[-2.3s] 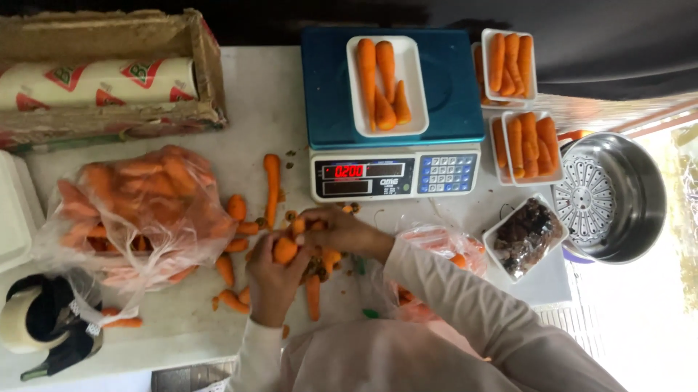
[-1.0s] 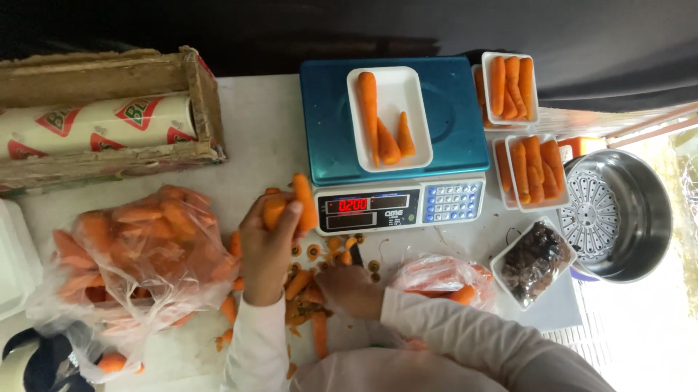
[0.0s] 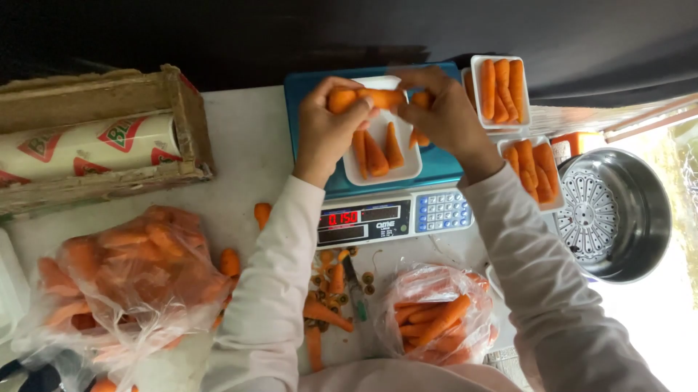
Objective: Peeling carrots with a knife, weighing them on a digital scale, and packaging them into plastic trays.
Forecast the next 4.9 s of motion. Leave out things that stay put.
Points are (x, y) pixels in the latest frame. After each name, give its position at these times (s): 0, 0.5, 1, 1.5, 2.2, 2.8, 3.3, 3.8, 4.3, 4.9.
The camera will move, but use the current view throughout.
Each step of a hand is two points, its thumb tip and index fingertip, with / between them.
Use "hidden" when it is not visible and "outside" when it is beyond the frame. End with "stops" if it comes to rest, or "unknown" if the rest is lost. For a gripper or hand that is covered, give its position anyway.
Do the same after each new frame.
short thick carrot: (341, 100) (333, 121) (332, 122) (338, 106) (352, 98) (317, 95) (320, 99) (343, 102) (350, 102) (350, 105)
short tapered carrot: (381, 98) (375, 109) (363, 102) (364, 107) (363, 104) stops
small slim carrot: (421, 102) hidden hidden hidden (382, 78) (390, 81) (376, 107) (377, 100) stops
small pointed carrot: (419, 137) (394, 134) (390, 129) (386, 125) (412, 117) (411, 106) (396, 120) (414, 76) (394, 131) (399, 121)
left hand: (371, 98)/(362, 92) (361, 122)/(351, 110) (352, 124)/(344, 114) (349, 112)/(338, 103) (381, 101)/(369, 96) (340, 80)/(333, 96) (342, 92)/(340, 99) (362, 99)/(361, 96) (370, 105)/(365, 102) (373, 107)/(366, 104)
right hand: (396, 106)/(394, 72) (374, 105)/(380, 92) (361, 104)/(369, 96) (363, 112)/(375, 113) (376, 85)/(381, 79) (390, 76)/(385, 62) (373, 96)/(383, 90) (412, 72)/(406, 80) (378, 145)/(398, 134) (386, 133)/(395, 129)

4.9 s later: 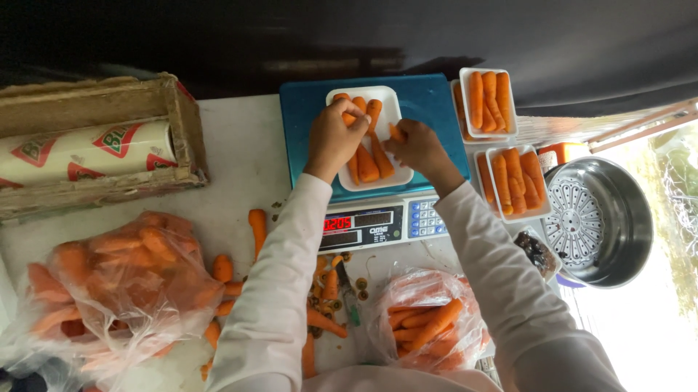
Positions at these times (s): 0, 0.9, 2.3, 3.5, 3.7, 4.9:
short thick carrot: (349, 118) hidden (403, 142) (393, 140) stops
small pointed carrot: (396, 133) (394, 115) hidden (387, 106) (387, 105) (385, 118)
left hand: (371, 119)/(365, 116) (372, 107)/(372, 101) (359, 110)/(360, 90) (353, 120)/(341, 95) (353, 121)/(342, 95) (244, 125)/(227, 145)
right hand: (384, 145)/(392, 141) (392, 111)/(392, 93) (401, 139)/(401, 124) (388, 123)/(399, 125) (392, 107)/(395, 95) (459, 116)/(454, 114)

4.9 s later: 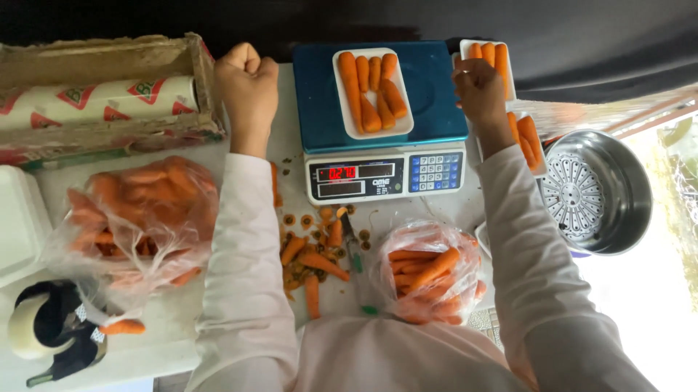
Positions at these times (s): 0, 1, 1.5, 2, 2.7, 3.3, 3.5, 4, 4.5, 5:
short thick carrot: (394, 98) (390, 101) (400, 86) (319, 211) hidden hidden hidden (316, 235) stops
left hand: (262, 68)/(246, 82) (325, 104)/(318, 101) (323, 103)/(317, 100) (235, 249)/(232, 240) (252, 310)/(234, 294) (255, 308)/(234, 288) (256, 307)/(235, 287) (253, 270)/(227, 250) (386, 129)/(391, 112) (389, 128)/(394, 124)
right hand: (459, 72)/(454, 71) (396, 113)/(397, 107) (402, 87)/(408, 92) (326, 217)/(337, 209) (282, 268)/(272, 254) (286, 275)/(257, 262) (293, 272)/(265, 263) (393, 115)/(398, 108) (405, 111)/(411, 107) (404, 114)/(406, 107)

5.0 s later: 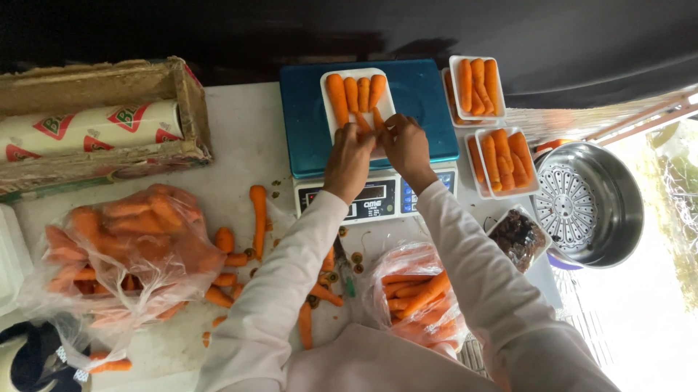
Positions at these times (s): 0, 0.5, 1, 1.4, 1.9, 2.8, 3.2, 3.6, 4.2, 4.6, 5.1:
white foam tray: (360, 113) (360, 113) (360, 113) (360, 113) (360, 113) (360, 113) (360, 113) (360, 113) (349, 103) stops
left hand: (368, 147)/(373, 144) (346, 134)/(347, 122) (354, 127)/(344, 122) (354, 128)/(344, 120) (354, 100)/(357, 80) (363, 88)/(359, 72) (243, 45)/(237, 23) (293, 86)/(292, 101) (320, 134)/(315, 127) (271, 123)/(269, 130) (308, 131)/(304, 122)
right hand: (384, 131)/(387, 125) (392, 131)/(387, 124) (381, 136)/(379, 125) (378, 131)/(376, 124) (376, 76)/(387, 77) (372, 70)/(384, 68) (496, 56)/(487, 57) (423, 137)/(416, 130) (384, 138)/(387, 129) (402, 136)/(401, 128) (392, 136)/(393, 129)

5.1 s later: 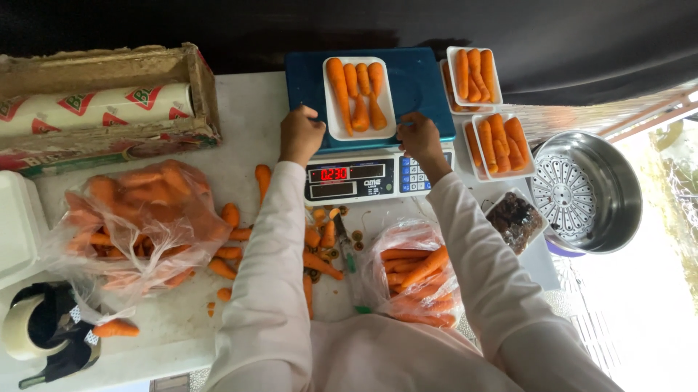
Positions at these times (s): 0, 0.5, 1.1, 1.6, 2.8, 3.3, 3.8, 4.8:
white foam tray: (360, 98) (360, 98) (381, 101) (497, 68) stops
white foam tray: (20, 225) (20, 225) (20, 225) (20, 225) (20, 225) (20, 225) (42, 199) (406, 100)
left hand: (318, 121)/(315, 113) (321, 111)/(317, 106) (352, 121)/(349, 114) (463, 95)/(459, 87) (415, 147)/(402, 159) (113, 294)/(112, 290) (19, 247)/(3, 253) (190, 266)/(189, 256)
right hand: (401, 126)/(401, 120) (404, 121)/(403, 117) (417, 126)/(415, 118) (530, 95)/(528, 86) (532, 128)/(524, 120) (366, 221)/(354, 209) (274, 263)/(263, 255) (416, 131)/(421, 121)

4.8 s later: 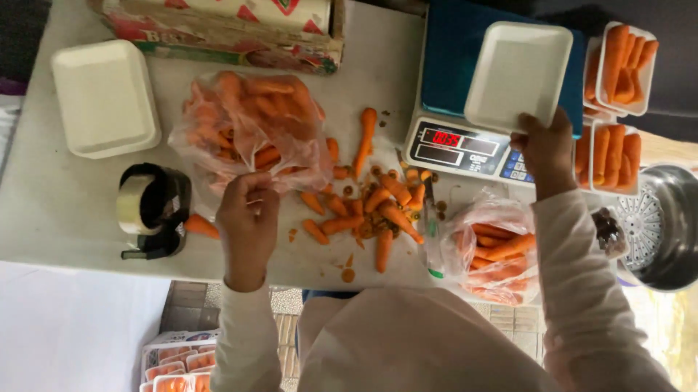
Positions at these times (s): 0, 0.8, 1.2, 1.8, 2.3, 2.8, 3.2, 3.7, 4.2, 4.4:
white foam tray: (518, 78) (513, 79) (511, 68) (490, 67) stops
long thin carrot: (364, 142) (354, 104) (492, 63) (472, 63) stops
large tapered carrot: (400, 222) (400, 222) (400, 222) (400, 222) (400, 222) (400, 222) (393, 206) (474, 141) (561, 61) (562, 46)
short thick carrot: (396, 189) (396, 189) (396, 187) (396, 181) (397, 177) (408, 185) (413, 176) (496, 162) (527, 117) (535, 95)
medium carrot: (341, 224) (341, 224) (341, 224) (341, 224) (341, 224) (343, 218) (353, 200) (437, 130) (491, 83) (470, 66)
left hand: (272, 190)/(273, 180) (362, 116)/(353, 106) (490, 60)/(489, 63) (470, 45)/(469, 44) (366, 169)/(364, 170) (339, 229)/(335, 209) (367, 199)/(358, 193) (460, 143)/(452, 123) (513, 96)/(493, 78) (486, 79)/(472, 62)
right hand: (520, 116)/(526, 107) (548, 180)/(542, 173) (518, 117)/(521, 110) (521, 111)/(519, 103) (397, 182)/(394, 171) (406, 174)/(389, 160) (387, 213)/(395, 196) (458, 164)/(462, 149) (524, 97)/(521, 93) (525, 72)/(521, 71)

